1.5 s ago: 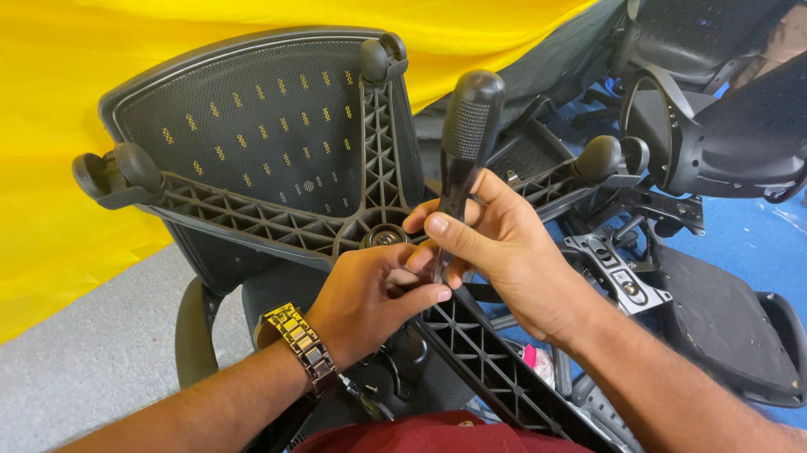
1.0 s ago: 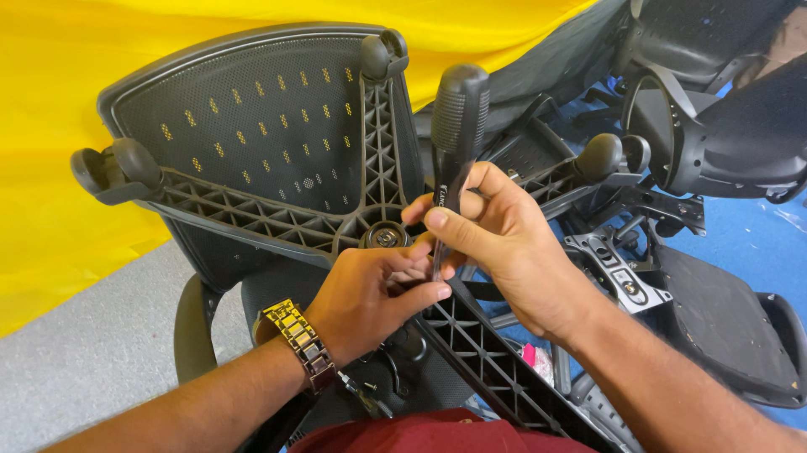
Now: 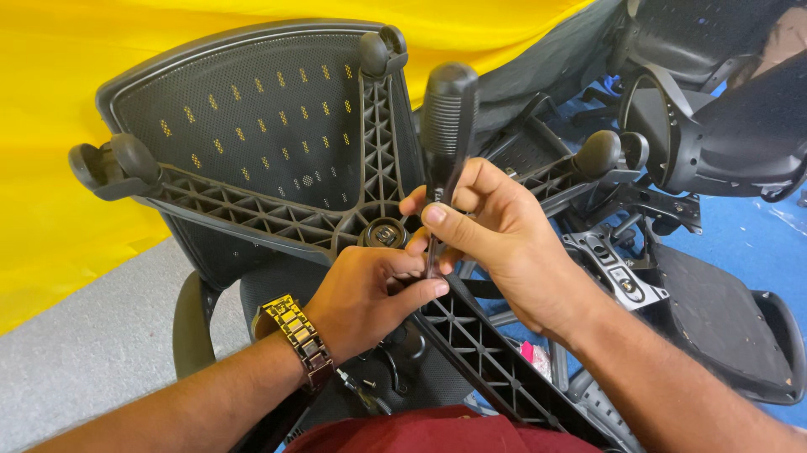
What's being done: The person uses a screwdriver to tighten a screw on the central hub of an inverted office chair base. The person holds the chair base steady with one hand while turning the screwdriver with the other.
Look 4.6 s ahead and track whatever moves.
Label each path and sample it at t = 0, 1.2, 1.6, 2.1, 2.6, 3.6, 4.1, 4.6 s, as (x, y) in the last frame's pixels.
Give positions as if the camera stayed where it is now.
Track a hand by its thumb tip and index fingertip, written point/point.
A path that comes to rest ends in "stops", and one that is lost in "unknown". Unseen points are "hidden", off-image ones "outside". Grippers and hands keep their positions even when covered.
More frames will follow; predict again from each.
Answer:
left hand: (441, 289)/(419, 299) (441, 285)/(443, 288) (440, 283)/(444, 279) (438, 283)/(441, 289) (438, 286)/(439, 282) (441, 287)/(430, 295) (448, 291)/(445, 287) (443, 293)/(439, 285)
right hand: (436, 205)/(430, 197) (459, 194)/(416, 182) (464, 190)/(420, 182) (460, 187)/(418, 183) (454, 193)/(416, 181) (449, 195)/(420, 188) stops

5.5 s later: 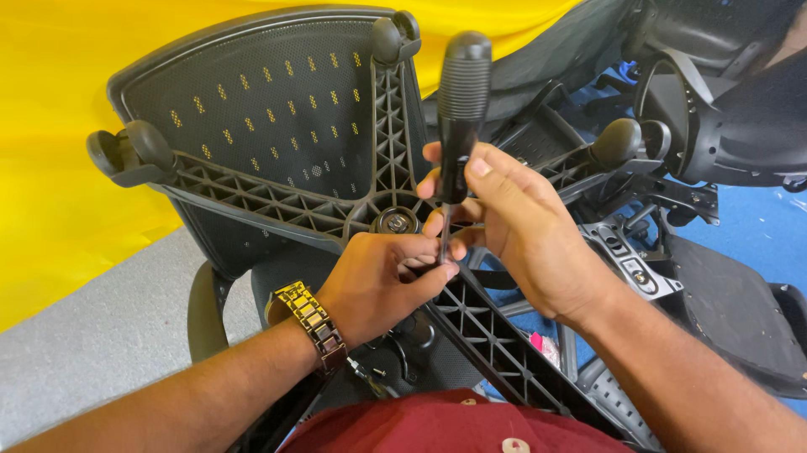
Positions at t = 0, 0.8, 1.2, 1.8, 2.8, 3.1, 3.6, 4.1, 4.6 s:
right hand: (478, 168)/(434, 160) (463, 172)/(442, 172) (463, 176)/(430, 171) (441, 194)/(434, 186) (439, 186)/(433, 174) (461, 172)/(427, 178) stops

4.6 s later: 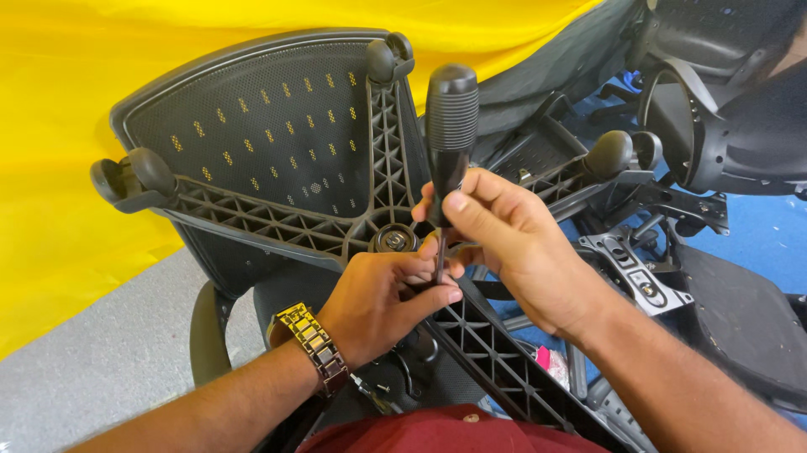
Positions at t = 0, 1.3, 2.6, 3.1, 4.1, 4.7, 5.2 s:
left hand: (452, 294)/(444, 292) (451, 292)/(439, 295) (450, 291)/(441, 296) (445, 295)/(426, 305) (451, 291)/(448, 281) (449, 284)/(435, 289) (450, 287)/(436, 290)
right hand: (449, 194)/(424, 200) (452, 191)/(425, 199) (454, 184)/(418, 193) (445, 201)/(427, 206) (437, 201)/(437, 201) (437, 195)/(435, 184) (433, 196)/(432, 190)

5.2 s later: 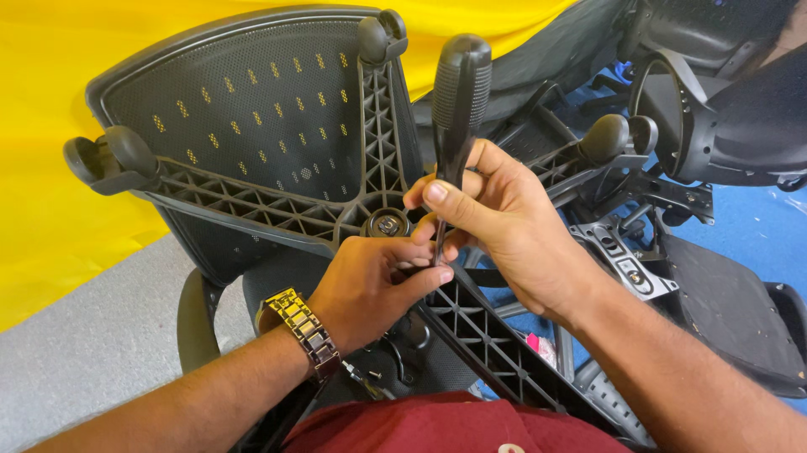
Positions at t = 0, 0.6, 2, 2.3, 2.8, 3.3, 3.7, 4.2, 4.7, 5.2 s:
black-handled screwdriver: (453, 146) (450, 150) (454, 151) (447, 148) (444, 147) (446, 147) (453, 147) (454, 144) (495, 145) (540, 149)
left hand: (447, 276)/(433, 278) (447, 277)/(448, 276) (446, 279)/(438, 285) (444, 275)/(437, 281) (442, 275)/(433, 282) (445, 277)/(435, 280) (442, 276)/(434, 280) (441, 269)/(437, 271) (446, 289)/(447, 264) (454, 302)/(456, 273)
right hand: (432, 181)/(430, 176) (464, 171)/(417, 175) (440, 187)/(441, 186) (453, 179)/(425, 177) (448, 175)/(426, 180) (451, 178)/(424, 181) (464, 170)/(425, 166) (464, 174)/(424, 166) (470, 162)/(453, 156) (522, 161)/(500, 146)

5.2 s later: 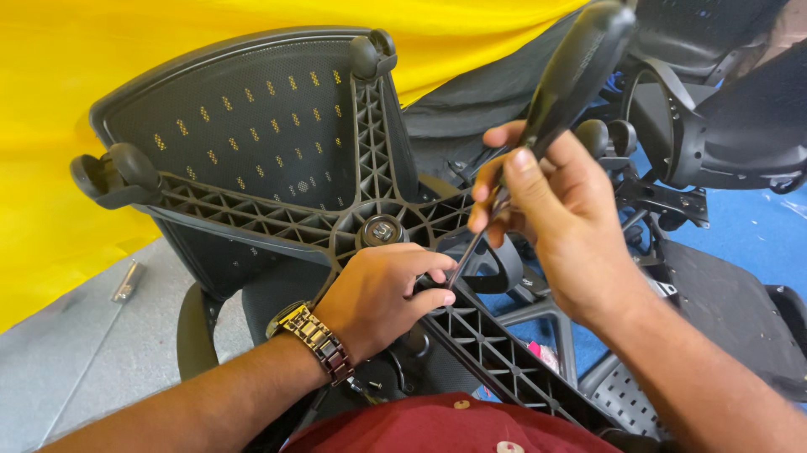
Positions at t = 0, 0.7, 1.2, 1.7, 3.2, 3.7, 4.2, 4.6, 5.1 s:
black-handled screwdriver: (532, 143) (566, 136) (504, 161) (492, 159) (482, 151) (475, 154) (471, 155) (482, 158) (481, 159)
left hand: (451, 297)/(453, 268) (463, 304)/(466, 281) (462, 300)/(457, 284) (461, 295)/(461, 284) (458, 290)/(457, 282) (457, 294)/(447, 289) (455, 295)/(452, 285) (462, 293)/(459, 284) (463, 296)/(461, 286)
right hand: (515, 155)/(493, 142) (556, 140)/(527, 131) (483, 189)/(463, 182) (470, 192)/(466, 179) (483, 181)/(451, 168) (483, 179)/(461, 170) (478, 182)/(446, 172) (460, 193)/(459, 181) (452, 194)/(446, 177)

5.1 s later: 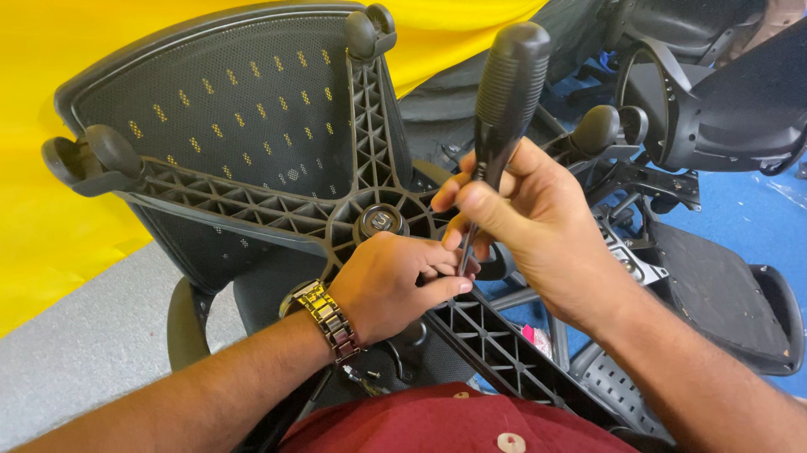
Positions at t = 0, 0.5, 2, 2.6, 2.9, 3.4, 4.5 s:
left hand: (471, 287)/(467, 278) (468, 288)/(464, 275) (471, 291)/(468, 275) (474, 282)/(471, 268) (462, 283)/(454, 276) (463, 288)/(452, 283) (468, 286)/(458, 278)
right hand: (464, 184)/(456, 168) (465, 186)/(468, 177) (471, 188)/(462, 186) (473, 188)/(468, 173) (498, 171)/(462, 171) (509, 158)/(465, 165) (478, 182)/(468, 177)

